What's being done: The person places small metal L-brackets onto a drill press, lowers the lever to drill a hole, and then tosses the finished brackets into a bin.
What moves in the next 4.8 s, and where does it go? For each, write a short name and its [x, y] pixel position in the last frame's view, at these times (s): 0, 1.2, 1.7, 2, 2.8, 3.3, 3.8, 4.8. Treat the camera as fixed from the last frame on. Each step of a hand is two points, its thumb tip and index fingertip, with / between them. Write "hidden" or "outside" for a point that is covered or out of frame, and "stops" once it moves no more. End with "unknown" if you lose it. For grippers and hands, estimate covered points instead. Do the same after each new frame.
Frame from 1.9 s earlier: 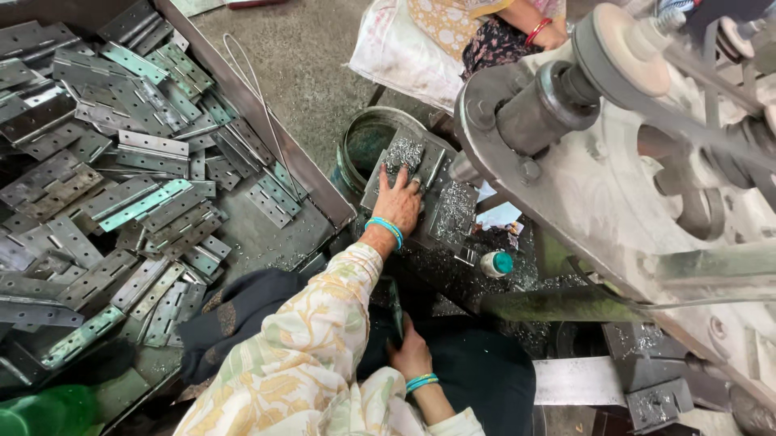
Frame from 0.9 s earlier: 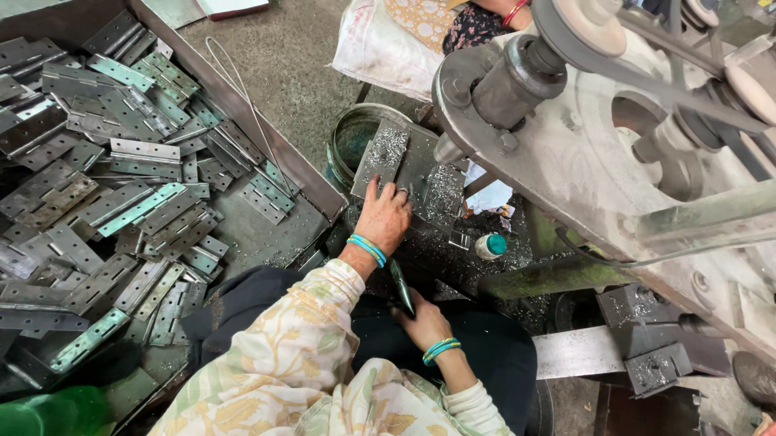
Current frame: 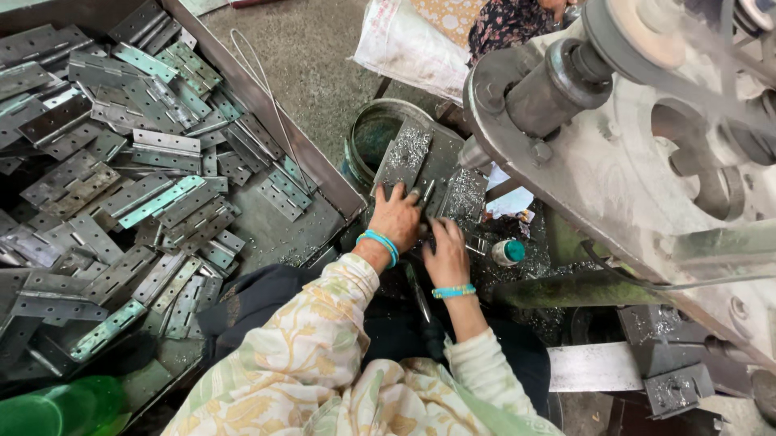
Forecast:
drill press lever handle: [418, 294] [406, 304] [418, 295] [409, 301] [414, 294] [407, 296] [415, 287] [412, 282]
steel hinge bracket: [426, 202] [429, 187] [436, 182] [438, 175] [440, 164] [442, 155] stops
left hand: [418, 224]/[415, 210] [420, 213]/[418, 203] [427, 207]/[425, 200] [430, 204]/[428, 197] [427, 201]/[424, 191] [430, 195]/[427, 184] [312, 194]/[312, 177] [216, 295]/[211, 283]
right hand: [427, 243]/[432, 216] [399, 329]/[415, 302] [416, 322]/[427, 293] [405, 332]/[419, 302] [409, 322]/[423, 291] [402, 327]/[418, 297] [412, 312]/[422, 284] [409, 307]/[420, 280]

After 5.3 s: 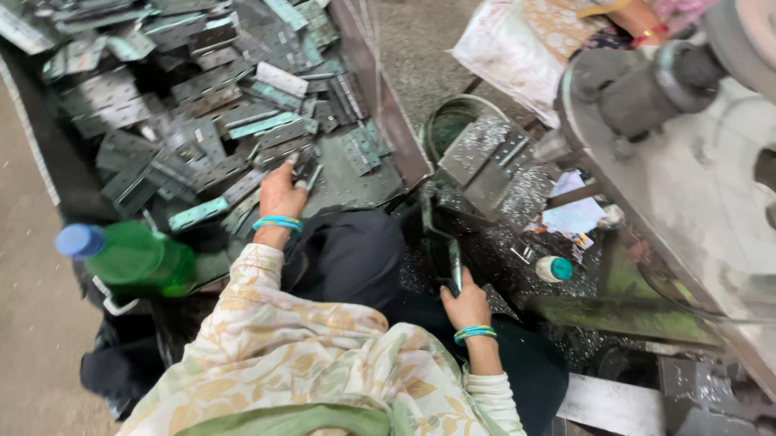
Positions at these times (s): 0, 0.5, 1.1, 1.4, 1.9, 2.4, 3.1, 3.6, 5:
drill press lever handle: [455, 264] [459, 266] [443, 273] [445, 272] [440, 276] [435, 273] [441, 273] [445, 270] [452, 270]
steel hinge bracket: [303, 170] [497, 176] [493, 168] [499, 166] [505, 163] [504, 152] [509, 153] [510, 149] [488, 188]
left hand: [295, 185]/[293, 166] [477, 188]/[489, 175] [478, 197]/[476, 191] [479, 198]/[479, 192] [481, 189]/[482, 182] [485, 181]/[485, 174] [489, 185]/[489, 172] [490, 183]/[486, 175] [470, 210]/[471, 203]
right hand: [443, 288]/[463, 264] [443, 291]/[462, 267] [425, 301]/[448, 274] [426, 301]/[450, 273] [424, 304]/[445, 283] [419, 297]/[440, 276] [428, 298]/[446, 277] [434, 297]/[452, 275] [438, 292]/[455, 274]

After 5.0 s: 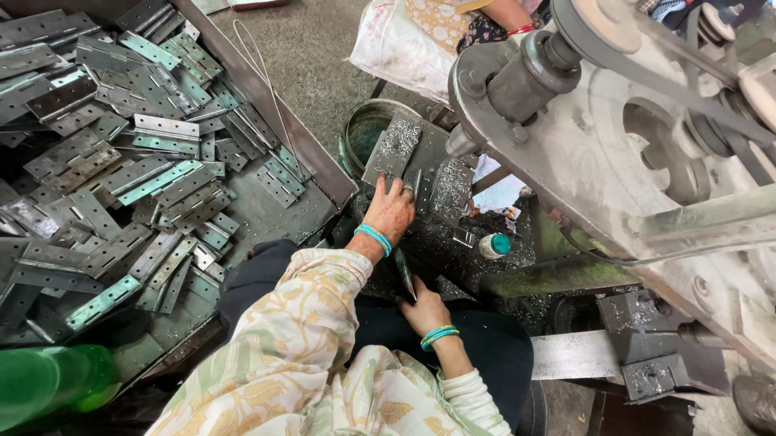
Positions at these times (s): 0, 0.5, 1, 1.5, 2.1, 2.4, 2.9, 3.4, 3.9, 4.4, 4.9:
drill press lever handle: [405, 276] [405, 274] [405, 274] [403, 276] [392, 286] [403, 277] [396, 280] [393, 285] [401, 279] [403, 278] [400, 263]
steel hinge bracket: [416, 190] [446, 209] [416, 189] [417, 179] [416, 172] [421, 169] [424, 161] [428, 155] [430, 150] [430, 142] [430, 142]
left hand: [407, 213]/[406, 205] [425, 196]/[426, 190] [412, 210]/[408, 192] [410, 205]/[407, 196] [409, 201]/[407, 192] [410, 196]/[409, 188] [415, 190]/[413, 186] [418, 183]/[415, 177] [417, 185]/[415, 175] [415, 178]/[412, 163] [223, 196]/[215, 183]
right hand: [399, 299]/[411, 276] [454, 223]/[468, 210] [415, 232]/[423, 211] [397, 306]/[411, 269] [383, 313]/[401, 281] [401, 304]/[412, 275] [390, 312]/[406, 283] [387, 311]/[402, 284] [398, 306]/[409, 280] [400, 306]/[414, 277] [404, 283]/[411, 263]

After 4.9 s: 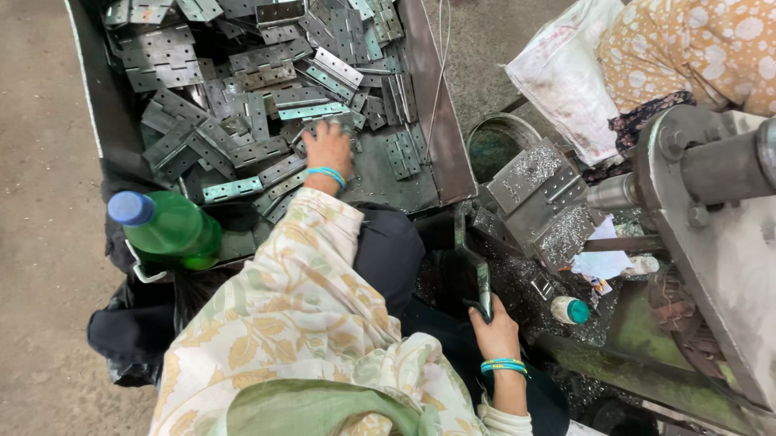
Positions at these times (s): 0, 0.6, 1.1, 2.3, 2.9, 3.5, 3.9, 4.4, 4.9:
drill press lever handle: [484, 291] [483, 291] [485, 291] [481, 297] [481, 298] [472, 304] [467, 301] [455, 306] [467, 302]
steel hinge bracket: hidden hidden hidden [342, 142] [522, 211] [528, 214] [535, 212] [534, 213] [543, 206]
left hand: [345, 150]/[344, 135] [356, 179]/[349, 163] [323, 135]/[318, 114] [352, 157]/[342, 131] [504, 225]/[512, 211] [514, 232]/[513, 223] [516, 232]/[514, 223] [516, 231]/[516, 221] [523, 226]/[521, 218]
right hand: [473, 310]/[486, 294] [471, 311]/[487, 291] [472, 310]/[489, 291] [462, 317]/[487, 298] [462, 319]/[485, 297] [456, 324]/[478, 301] [447, 325]/[472, 302] [437, 324]/[462, 305] [452, 324]/[474, 304]

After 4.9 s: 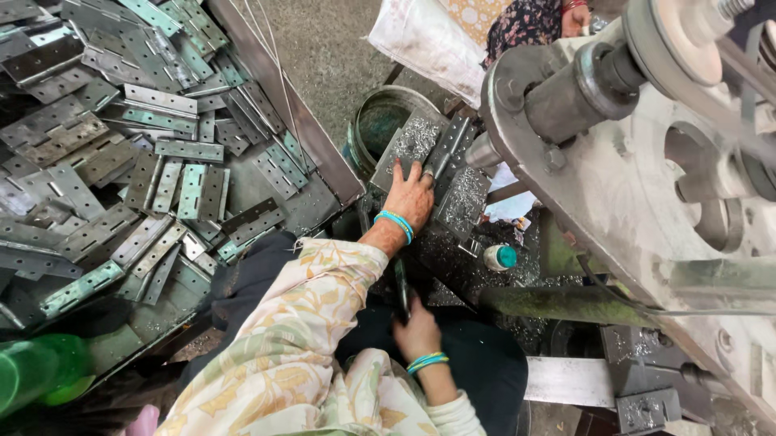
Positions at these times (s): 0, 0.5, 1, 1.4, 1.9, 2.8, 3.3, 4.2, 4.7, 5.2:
steel hinge bracket: [438, 171] [439, 163] [447, 164] [448, 155] [441, 165] [424, 202] [430, 213] [429, 193] [432, 183] [431, 182]
left hand: [426, 197]/[423, 189] [426, 189]/[424, 183] [428, 195]/[424, 188] [434, 190]/[430, 179] [424, 200]/[420, 193] [406, 231]/[402, 223] [422, 232]/[427, 217] [416, 204]/[418, 189] [424, 207]/[420, 201] [421, 212]/[418, 200]
right hand: [396, 317]/[410, 287] [400, 312]/[414, 288] [389, 321]/[410, 289] [382, 321]/[400, 293] [397, 312]/[409, 287] [397, 312]/[410, 288] [397, 310]/[411, 288] [423, 233]/[430, 207] [399, 316]/[416, 287] [396, 313]/[414, 282]

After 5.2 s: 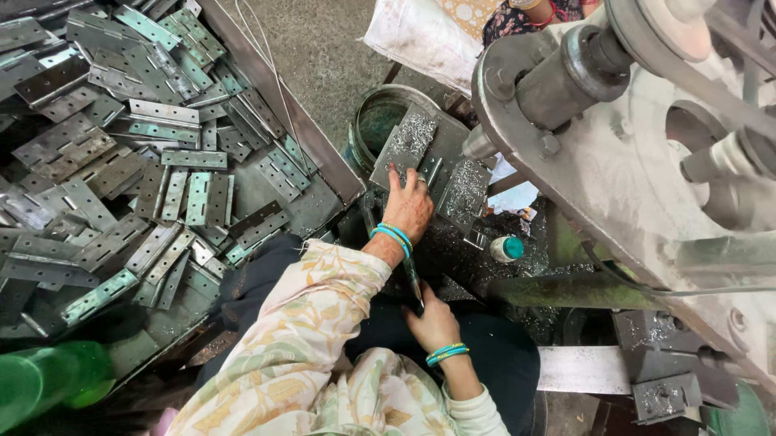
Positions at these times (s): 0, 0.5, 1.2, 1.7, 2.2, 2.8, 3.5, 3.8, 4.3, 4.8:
drill press lever handle: [413, 285] [407, 296] [411, 288] [402, 289] [398, 293] [412, 271] [415, 272] [413, 275] [413, 278] [408, 291]
steel hinge bracket: [432, 178] [436, 174] [440, 162] [443, 151] [447, 144] stops
steel hinge bracket: [257, 223] [257, 223] [257, 223] [257, 223] [257, 223] [257, 223] [287, 168] [427, 187] [428, 174] [436, 175]
left hand: [423, 207]/[420, 197] [426, 206]/[422, 198] [427, 190]/[424, 183] [426, 188]/[423, 181] [429, 181]/[427, 173] [320, 180]/[317, 162] [290, 179]/[285, 154] [419, 207]/[422, 192] [421, 204]/[420, 193] [424, 202]/[421, 192]
right hand: [404, 308]/[420, 278] [397, 318]/[415, 288] [406, 309]/[419, 281] [394, 316]/[410, 287] [392, 313]/[409, 287] [409, 293]/[418, 270] [409, 297]/[420, 272] [404, 300]/[418, 274] [406, 303]/[420, 273] [399, 313]/[416, 282]

